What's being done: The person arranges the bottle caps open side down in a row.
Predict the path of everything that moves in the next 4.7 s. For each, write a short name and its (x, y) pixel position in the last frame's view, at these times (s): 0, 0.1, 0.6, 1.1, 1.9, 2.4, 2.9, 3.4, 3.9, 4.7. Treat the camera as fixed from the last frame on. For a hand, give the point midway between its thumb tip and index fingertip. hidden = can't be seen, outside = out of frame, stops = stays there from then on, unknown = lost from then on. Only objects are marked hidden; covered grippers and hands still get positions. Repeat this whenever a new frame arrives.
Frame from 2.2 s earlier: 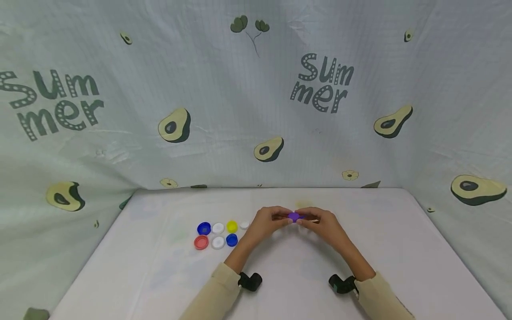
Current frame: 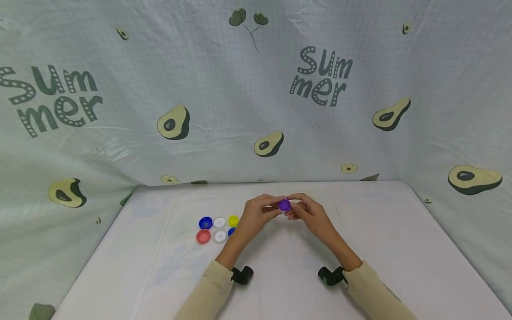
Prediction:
purple bottle cap: (285, 205) (284, 205) (284, 205) (285, 206) (272, 206) (263, 213) (254, 220) (249, 226) (246, 227) (247, 229)
left hand: (280, 205) (280, 204) (279, 206) (280, 207) (266, 207) (258, 214) (248, 221) (244, 226) (241, 228) (241, 230)
right hand: (285, 203) (285, 203) (283, 208) (284, 208) (271, 207) (261, 214) (253, 220) (248, 226) (245, 227) (245, 230)

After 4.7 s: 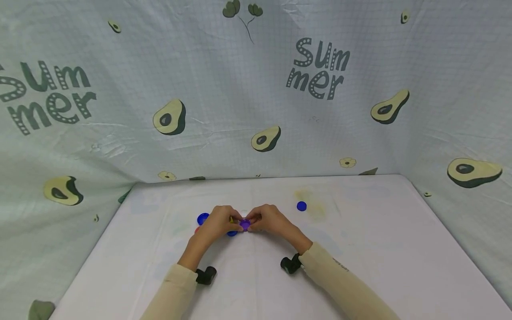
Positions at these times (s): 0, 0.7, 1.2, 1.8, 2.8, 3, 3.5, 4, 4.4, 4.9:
left hand: (240, 226) (238, 226) (251, 224) (287, 220) (293, 207) (292, 206) (295, 205) stops
right hand: (244, 225) (247, 225) (275, 216) (305, 207) (304, 206) (304, 205) stops

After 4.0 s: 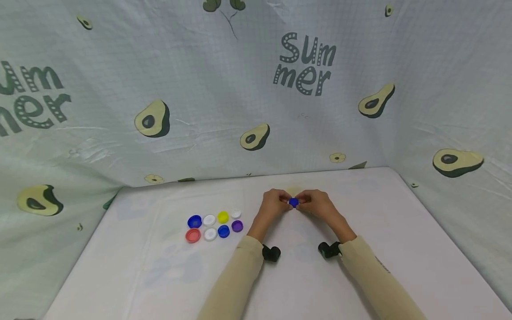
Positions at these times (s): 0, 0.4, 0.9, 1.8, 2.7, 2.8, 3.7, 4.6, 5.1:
small dark blue bottle cap: (294, 203) (294, 203) (293, 201) (290, 198) (288, 198) (288, 198) (286, 195) stops
left hand: (289, 203) (289, 203) (288, 201) (286, 198) (281, 192) stops
right hand: (294, 203) (294, 202) (292, 201) (290, 198) (287, 194) (287, 194) (286, 193) (285, 195) (282, 197)

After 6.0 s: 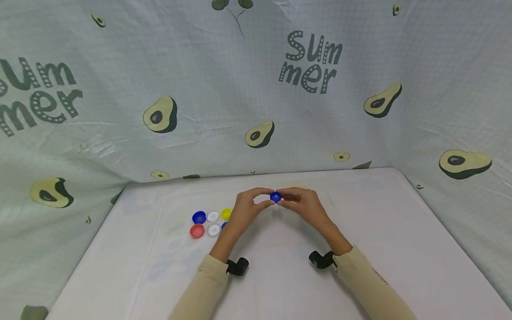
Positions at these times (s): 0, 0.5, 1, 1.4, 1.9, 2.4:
small dark blue bottle cap: (275, 196) (270, 197) (268, 197) (264, 201) (255, 206) (252, 212)
left hand: (270, 197) (265, 197) (262, 197) (259, 201) (251, 207) (248, 213)
right hand: (275, 198) (269, 198) (267, 198) (262, 202) (254, 207) (250, 211)

